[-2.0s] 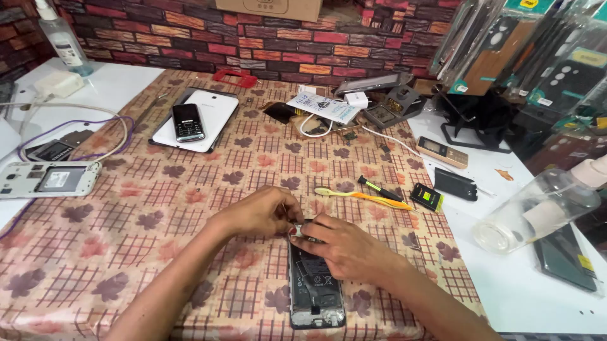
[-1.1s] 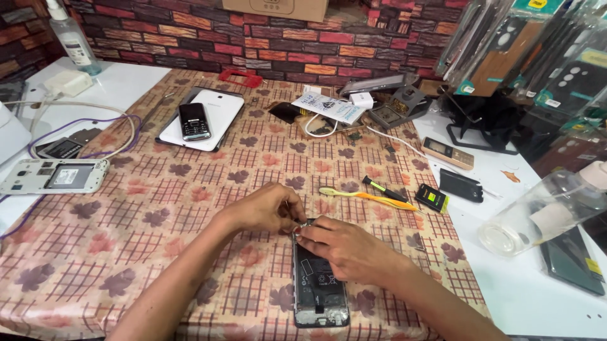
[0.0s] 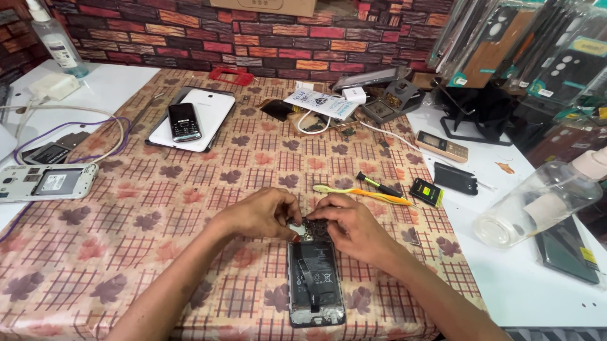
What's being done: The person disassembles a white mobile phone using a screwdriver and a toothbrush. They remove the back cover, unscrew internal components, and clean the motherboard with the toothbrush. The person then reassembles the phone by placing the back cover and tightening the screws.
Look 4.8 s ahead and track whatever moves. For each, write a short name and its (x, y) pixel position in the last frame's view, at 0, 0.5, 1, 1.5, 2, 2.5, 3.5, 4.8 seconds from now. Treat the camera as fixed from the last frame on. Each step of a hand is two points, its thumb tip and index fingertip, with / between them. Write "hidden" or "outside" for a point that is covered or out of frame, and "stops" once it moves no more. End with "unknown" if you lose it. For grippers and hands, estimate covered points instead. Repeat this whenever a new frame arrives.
yellow-orange toothbrush: (362, 192) (362, 192) (369, 217) (370, 230) (368, 225) (365, 217) (353, 227) (346, 219)
left hand: (292, 242)/(294, 225) (289, 239)/(285, 234) (291, 244)/(298, 214) (293, 245)/(300, 223) (293, 246)/(300, 225) (293, 247)/(300, 224) (286, 235)/(305, 222) (291, 218)/(296, 220)
right hand: (333, 225)/(311, 221) (391, 181)/(381, 170) (373, 221)/(355, 217) (371, 234)/(358, 229) (368, 229)/(358, 227) (369, 219)/(355, 214) (358, 229)/(340, 228) (358, 221)/(334, 216)

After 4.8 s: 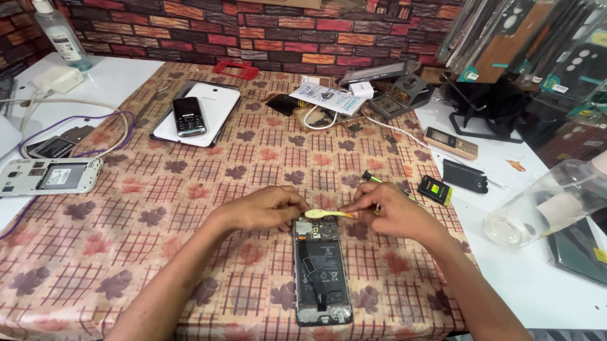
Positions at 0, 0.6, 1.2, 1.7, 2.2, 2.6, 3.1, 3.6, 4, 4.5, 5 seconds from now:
black opened smartphone: (322, 271) (323, 268) (314, 253) (294, 215) (288, 180) (144, 124) (114, 137) (114, 130) stops
yellow-orange toothbrush: (355, 215) (386, 170) (385, 185) stops
white phone without back cover: (48, 177) (48, 177) (48, 177) (48, 177) (48, 177) (48, 177) (48, 177) (48, 177) (41, 177) (62, 115) (293, 187)
left hand: (299, 213)/(304, 215) (307, 219)/(299, 217) (295, 197)/(294, 200) (280, 164)/(280, 157) (279, 176)/(248, 141) (133, 124)/(96, 116) (139, 139)/(108, 122) (121, 149)/(82, 120) (141, 186)/(73, 154) (36, 115)/(33, 102) (273, 149)/(284, 138)
right hand: (367, 218)/(343, 212) (378, 201)/(378, 168) (391, 187)/(388, 174) (305, 280)/(290, 240) (319, 232)/(317, 195) (326, 224)/(319, 187) (331, 228)/(323, 190) (333, 227)/(322, 191) (335, 227)/(319, 198) (334, 227)/(320, 200) (334, 206)/(330, 182)

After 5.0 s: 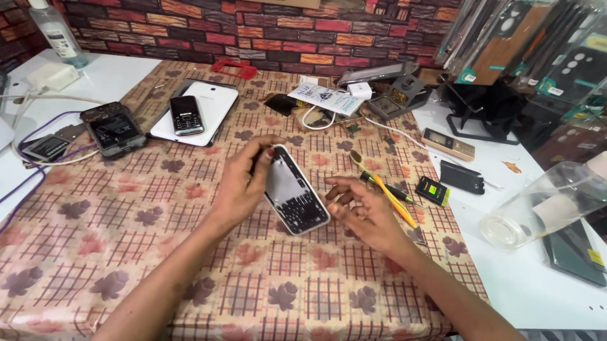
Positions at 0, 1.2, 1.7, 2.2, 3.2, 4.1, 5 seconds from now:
white phone without back cover: (292, 189) (306, 258) (311, 257) (313, 257) (322, 255) (326, 261) (326, 260)
black and green screwdriver: (388, 188) (388, 188) (388, 188) (409, 181) (353, 180) (356, 185) (365, 192)
left hand: (271, 150)/(282, 139) (307, 248)/(320, 210) (321, 242)/(323, 204) (314, 252)/(327, 200) (325, 249)/(328, 194) (323, 242)/(331, 188) (321, 233)/(327, 220)
right hand: (331, 208)/(328, 183) (344, 226)/(324, 218) (389, 204)/(389, 173) (421, 188)/(418, 168) (341, 198)/(375, 144) (339, 202)/(358, 157) (356, 190)/(371, 165)

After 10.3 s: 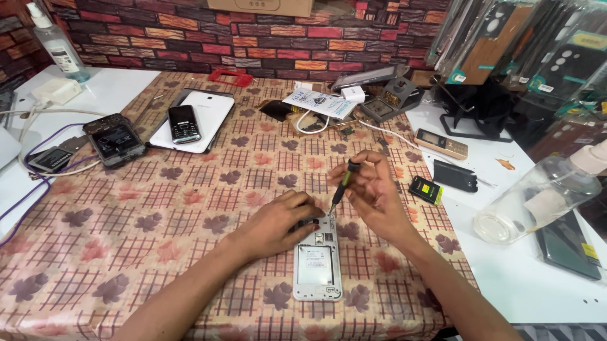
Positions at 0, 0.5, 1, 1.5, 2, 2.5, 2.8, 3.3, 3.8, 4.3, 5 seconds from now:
right hand: (341, 193)/(352, 161) (344, 188)/(356, 160) (347, 186)/(363, 151) (346, 189)/(359, 155) (347, 189)/(361, 155) (347, 189)/(359, 156) (346, 189)/(359, 155) (341, 192)/(356, 162) (352, 189)/(362, 155) (351, 191)/(358, 158) (350, 189)/(363, 154)

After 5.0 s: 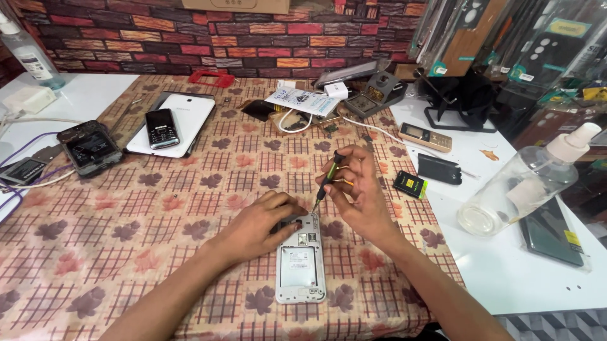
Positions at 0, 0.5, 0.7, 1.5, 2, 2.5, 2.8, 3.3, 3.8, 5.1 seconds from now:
white phone without back cover: (301, 258) (300, 258) (300, 258) (303, 262) (305, 274) (304, 276) (307, 275) (307, 275) (309, 271) (310, 271)
black and green screwdriver: (327, 180) (329, 178) (338, 175) (339, 164) (302, 191) (291, 198) (282, 193) (287, 191) (293, 195) (295, 195)
left hand: (295, 229)/(299, 214) (296, 228)/(299, 213) (295, 228)/(300, 213) (276, 210)/(294, 199) (266, 234)/(274, 157) (292, 267)/(284, 163) (294, 268)/(272, 166) (294, 268)/(280, 165) (297, 266)/(275, 158) (278, 213)/(285, 214)
right hand: (330, 187)/(341, 152) (332, 185)/(345, 150) (336, 181)/(349, 147) (325, 179)/(316, 180) (301, 213)/(321, 157) (290, 217)/(297, 173) (280, 211)/(279, 165) (289, 210)/(290, 160) (288, 209)/(294, 169) (294, 198)/(303, 169)

